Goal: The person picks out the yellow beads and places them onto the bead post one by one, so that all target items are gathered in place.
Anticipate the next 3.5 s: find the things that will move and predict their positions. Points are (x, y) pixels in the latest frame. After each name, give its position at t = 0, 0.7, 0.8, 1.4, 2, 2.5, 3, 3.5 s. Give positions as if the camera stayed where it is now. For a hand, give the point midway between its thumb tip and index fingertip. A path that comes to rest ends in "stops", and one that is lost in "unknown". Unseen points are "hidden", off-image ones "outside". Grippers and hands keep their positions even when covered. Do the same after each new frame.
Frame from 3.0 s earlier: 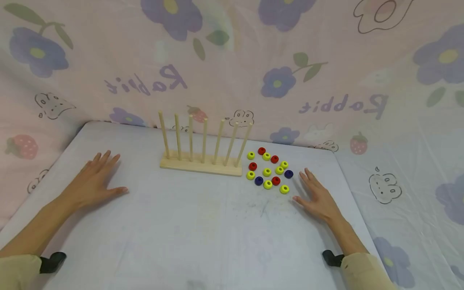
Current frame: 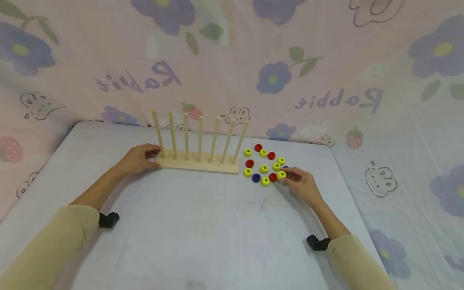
yellow bead: (281, 175) (277, 156) (275, 153) (268, 134) (256, 115) (236, 111) (216, 106) (198, 103)
right hand: (283, 176) (278, 157) (277, 154) (269, 135) (257, 116) (236, 112) (215, 107) (197, 102)

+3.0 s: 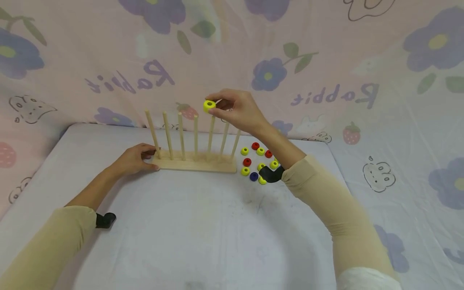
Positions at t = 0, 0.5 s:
yellow bead: (210, 106) (191, 103)
right hand: (209, 106) (190, 102)

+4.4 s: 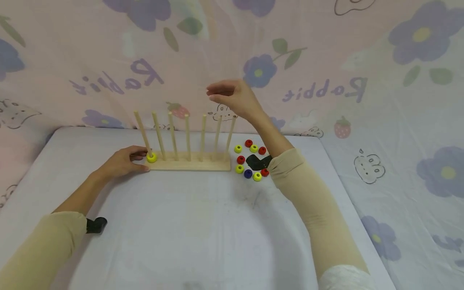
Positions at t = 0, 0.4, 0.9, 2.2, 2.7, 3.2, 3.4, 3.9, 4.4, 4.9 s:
yellow bead: hidden hidden hidden (272, 156) (272, 156) (272, 156) (271, 155) (274, 149) (273, 137) (263, 125)
right hand: (210, 93) (226, 100) (246, 113) (275, 145) (277, 153) (274, 154) (273, 153) (276, 147) (275, 135) (266, 124)

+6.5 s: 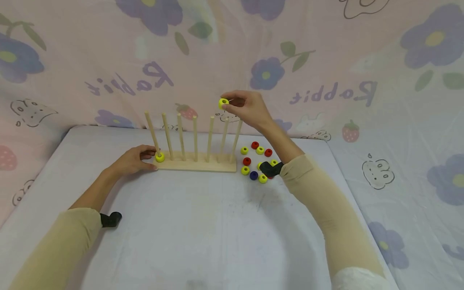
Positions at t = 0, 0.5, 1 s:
yellow bead: (224, 103) (205, 100) (185, 103)
right hand: (223, 102) (203, 99) (185, 102)

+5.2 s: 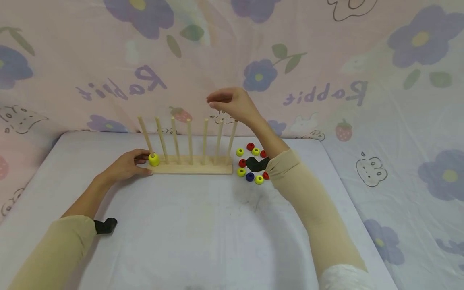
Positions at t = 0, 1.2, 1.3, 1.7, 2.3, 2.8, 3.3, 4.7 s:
right hand: (210, 101) (248, 119) (251, 122) (261, 134) (271, 148) (275, 158) (274, 163) (273, 158)

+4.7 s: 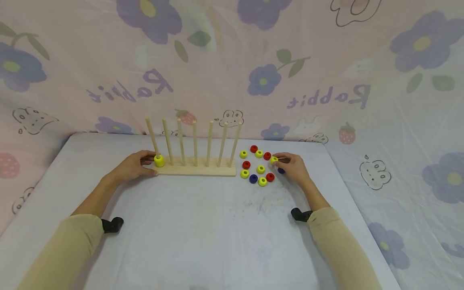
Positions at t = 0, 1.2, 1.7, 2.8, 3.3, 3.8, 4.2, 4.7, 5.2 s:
yellow bead: (274, 160) (271, 145) (266, 137) (251, 119) (242, 113) (231, 110) (216, 110) (202, 110) (192, 110)
right hand: (276, 160) (272, 145) (267, 137) (252, 119) (243, 114) (230, 109) (214, 110) (200, 110) (190, 110)

